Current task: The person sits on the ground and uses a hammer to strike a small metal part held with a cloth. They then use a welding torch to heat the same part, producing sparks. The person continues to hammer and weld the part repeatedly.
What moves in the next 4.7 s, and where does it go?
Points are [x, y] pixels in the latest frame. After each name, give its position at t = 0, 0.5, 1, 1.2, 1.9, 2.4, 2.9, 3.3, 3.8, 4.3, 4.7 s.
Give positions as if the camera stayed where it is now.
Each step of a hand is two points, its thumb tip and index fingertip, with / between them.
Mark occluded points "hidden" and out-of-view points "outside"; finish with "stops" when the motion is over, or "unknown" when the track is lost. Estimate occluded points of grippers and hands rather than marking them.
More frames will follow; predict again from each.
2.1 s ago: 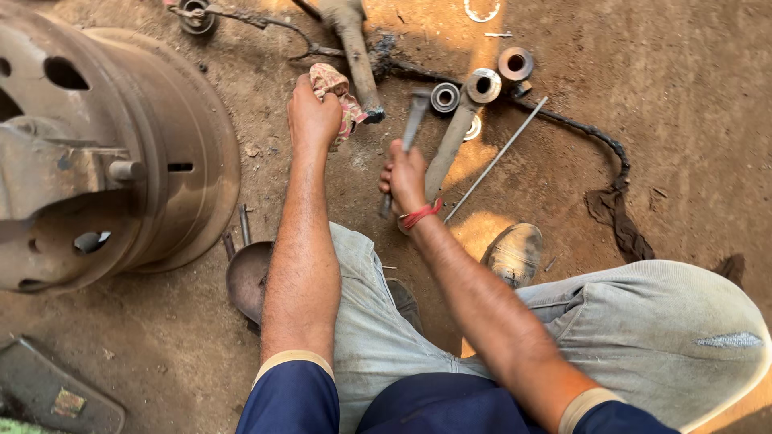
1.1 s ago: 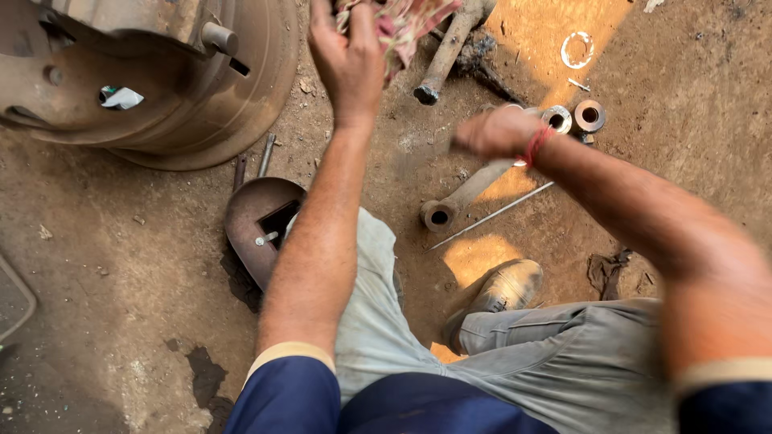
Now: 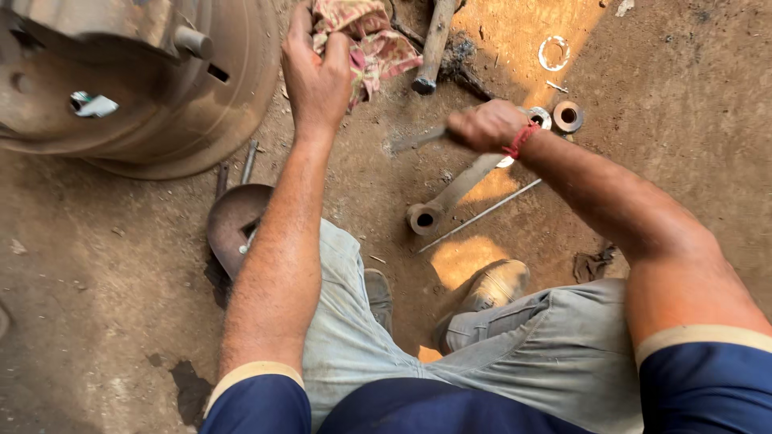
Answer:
pink patterned rag: [365, 46] [367, 49] [366, 51] [371, 52] [382, 50] [383, 52] [380, 54] [377, 58] stops
hex-headed steel chisel: [446, 131] [452, 101] [431, 130] [462, 109] [481, 102] [451, 144] [472, 97] [446, 131] [485, 75] [474, 100] [481, 86]
left hand: [335, 35]/[334, 6] [339, 39]/[341, 17] [340, 43]/[342, 20] [344, 41]/[347, 22] [357, 43]/[362, 15] [360, 41]/[363, 23] [358, 45]/[362, 33] [355, 45]/[359, 30] [352, 49]/[358, 38] [344, 50]/[350, 37] [349, 45]/[353, 32]
right hand: [455, 121]/[469, 132] [444, 112]/[465, 117] [433, 129]/[451, 126] [450, 121]/[471, 129] [465, 113]/[489, 126] [452, 138]/[469, 142] [461, 101]/[475, 117] [441, 133]/[454, 154] [481, 84]/[491, 96] [466, 102]/[483, 120] [468, 83]/[476, 97]

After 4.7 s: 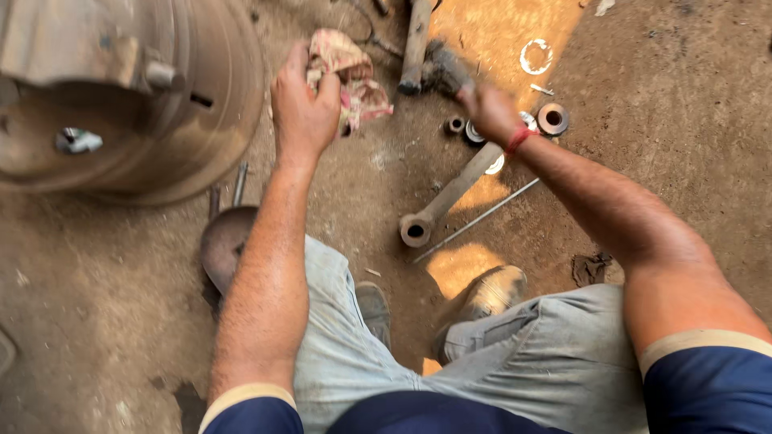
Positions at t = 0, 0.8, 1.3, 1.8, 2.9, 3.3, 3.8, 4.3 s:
pink patterned rag: [350, 78] [349, 79] [347, 80] [341, 77] [347, 65] [359, 51] [373, 31] [376, 63]
hex-headed steel chisel: [467, 93] [474, 101] [428, 130] [451, 130] [448, 130] [456, 133] [570, 144] [643, 165]
left hand: [326, 66]/[329, 52] [325, 73]/[330, 63] [318, 70]/[323, 48] [320, 65]/[315, 52] [338, 49]/[324, 34] [344, 50]/[323, 28] [368, 30]/[350, 17] [376, 77]/[368, 47]
right hand: [453, 91]/[463, 104] [466, 102]/[465, 112] [428, 145]/[431, 150] [440, 139]/[442, 141] [438, 139]/[443, 142] [444, 141]/[449, 143] [559, 158]/[547, 155] [625, 181]/[599, 160]

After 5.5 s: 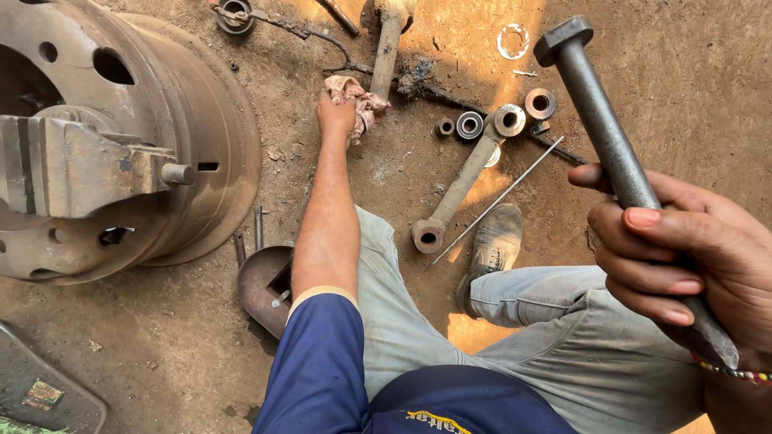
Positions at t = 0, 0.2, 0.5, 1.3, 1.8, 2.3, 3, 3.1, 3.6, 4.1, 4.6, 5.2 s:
pink patterned rag: [358, 102] [358, 107] [362, 102] [365, 105] [371, 110] [381, 112] [439, 109] [441, 108] [428, 124] [416, 134] [414, 113] [412, 120]
hex-headed steel chisel: [636, 193] [649, 202] [656, 203] [657, 217] [662, 225] [667, 233] [652, 226] [644, 227] [639, 207] [618, 113] [496, 142] [499, 143]
metal link rod with welded end: [386, 51] [386, 51] [386, 50] [386, 54] [387, 50] [389, 46] [416, 57] stops
left hand: [356, 98]/[319, 85] [355, 92]/[308, 91] [372, 92]/[330, 80] [381, 112]/[355, 91] [389, 111]/[368, 104] [393, 102]/[379, 108] [441, 88]/[434, 102] [445, 85]/[440, 97] [433, 112]/[429, 121] [427, 135]/[418, 125] [411, 92]/[414, 100] [412, 101]/[416, 106]
right hand: [644, 207]/[578, 177] [656, 211]/[587, 181] [664, 215]/[595, 185] [661, 227]/[586, 197] [665, 233]/[588, 205] [673, 245]/[595, 212] [658, 235]/[584, 201] [648, 235]/[579, 202] [653, 203]/[584, 185] [572, 136]/[591, 141] [491, 156]/[507, 144] [493, 155]/[511, 147]

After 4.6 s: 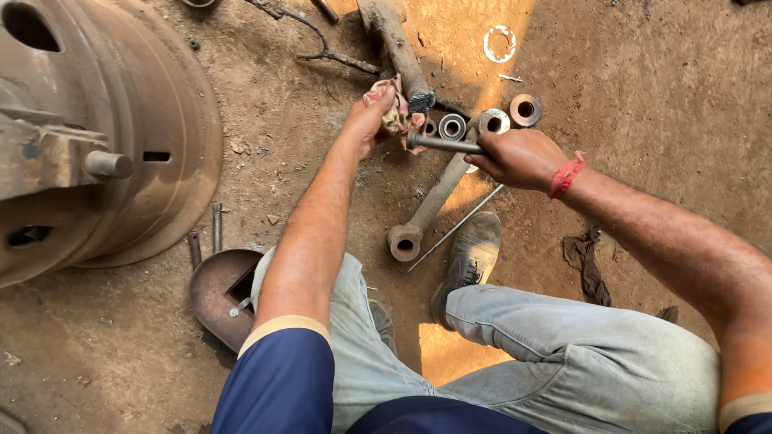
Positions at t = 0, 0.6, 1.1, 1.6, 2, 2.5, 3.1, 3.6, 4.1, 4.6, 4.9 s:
pink patterned rag: [394, 112] [392, 120] [392, 121] [388, 121] [435, 175] [431, 176] [437, 170] [422, 118] [377, 127] [383, 103] [391, 103]
hex-headed steel chisel: [479, 148] [481, 149] [476, 131] [494, 127] [463, 159] [465, 157] [467, 159] [486, 136] [470, 139] [465, 135] [462, 135]
left hand: [392, 90]/[395, 99] [393, 100]/[396, 105] [379, 96]/[393, 107] [391, 117]/[384, 107] [438, 176]/[448, 159] [425, 181]/[426, 150] [445, 191]/[436, 170] [417, 142]/[414, 123] [375, 120]/[367, 112] [364, 91]/[379, 91] [381, 96]/[392, 106]
right hand: [473, 163]/[490, 151] [476, 162]/[494, 154] [466, 144]/[484, 143] [482, 117]/[485, 145] [452, 166]/[446, 172] [446, 175]/[448, 168] [449, 169]/[448, 169] [464, 136]/[467, 144] [458, 144]/[460, 150] [455, 145]/[450, 128] [454, 147]/[451, 132]

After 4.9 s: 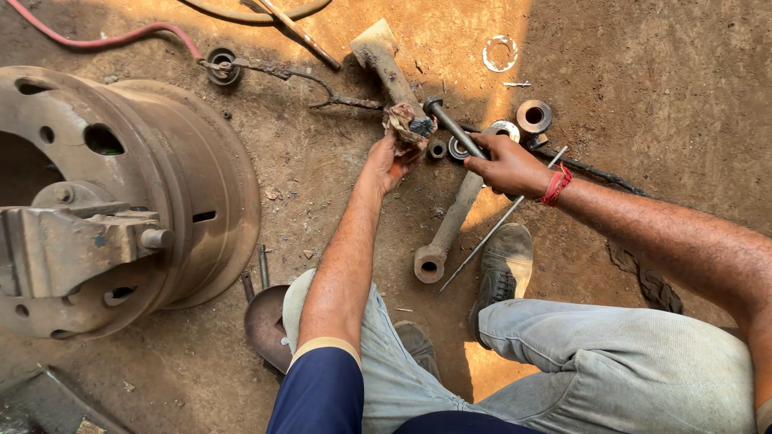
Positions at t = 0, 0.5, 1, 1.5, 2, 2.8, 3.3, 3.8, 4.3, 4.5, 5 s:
pink patterned rag: [407, 127] [404, 119] [384, 97] [394, 121] [387, 103] [417, 97] [416, 97] [414, 84] [376, 135] [386, 168] [402, 147]
hex-headed steel chisel: [474, 149] [482, 145] [478, 132] [494, 130] [461, 130] [485, 92] [501, 81] [520, 68] [608, 52] [576, 54] [496, 107]
metal link rod with welded end: [396, 80] [389, 78] [381, 69] [393, 91] [385, 74] [397, 74] [397, 76] [400, 72] [395, 106] [402, 142] [397, 138]
left hand: [395, 122]/[409, 129] [383, 101]/[404, 110] [361, 87]/[394, 93] [375, 112]/[402, 108] [364, 94]/[402, 85] [381, 92]/[416, 72] [389, 87]/[424, 73] [391, 68]/[418, 66] [364, 105]/[391, 108] [373, 141]/[401, 145] [387, 129]/[416, 126]
right hand: [466, 163]/[464, 147] [477, 161]/[474, 145] [474, 150]/[471, 129] [487, 144]/[481, 129] [466, 154]/[461, 117] [489, 116]/[489, 117] [503, 100]/[510, 124] [514, 86]/[519, 115] [594, 54]/[590, 92] [565, 65]/[563, 102] [470, 142]/[468, 123]

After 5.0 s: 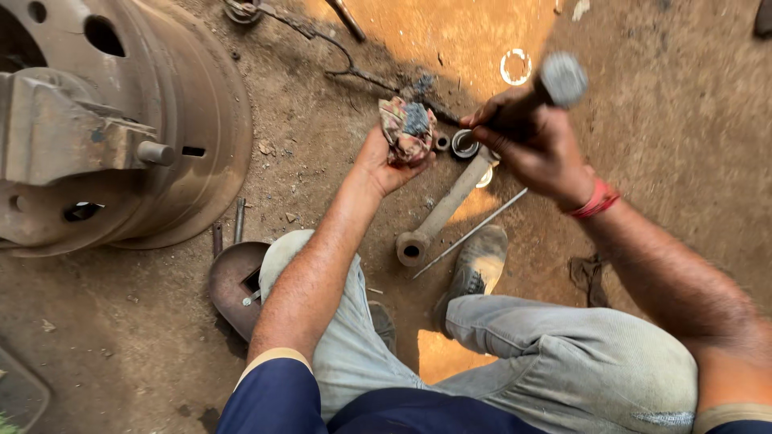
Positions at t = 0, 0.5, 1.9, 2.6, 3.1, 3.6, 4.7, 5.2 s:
pink patterned rag: [407, 133] [394, 142] [420, 117] [423, 113] [422, 111] [425, 109] stops
hex-headed steel chisel: [519, 106] [489, 78] [571, 94] [534, 42] [473, 51] [482, 69] [557, 51] [527, 99]
metal link rod with welded end: [414, 118] [421, 117] [428, 100] [429, 95] [427, 90] [430, 84] [436, 93] [435, 92]
left hand: [396, 112]/[425, 116] [387, 121]/[403, 137] [441, 129]/[412, 90] [441, 118]/[409, 81] stops
right hand: [486, 133]/[490, 115] [450, 100]/[454, 85] [513, 90]/[516, 77] [449, 64]/[460, 52] [454, 64]/[464, 43] [434, 78]/[424, 71] [484, 62]/[503, 44] [457, 97]/[465, 91]

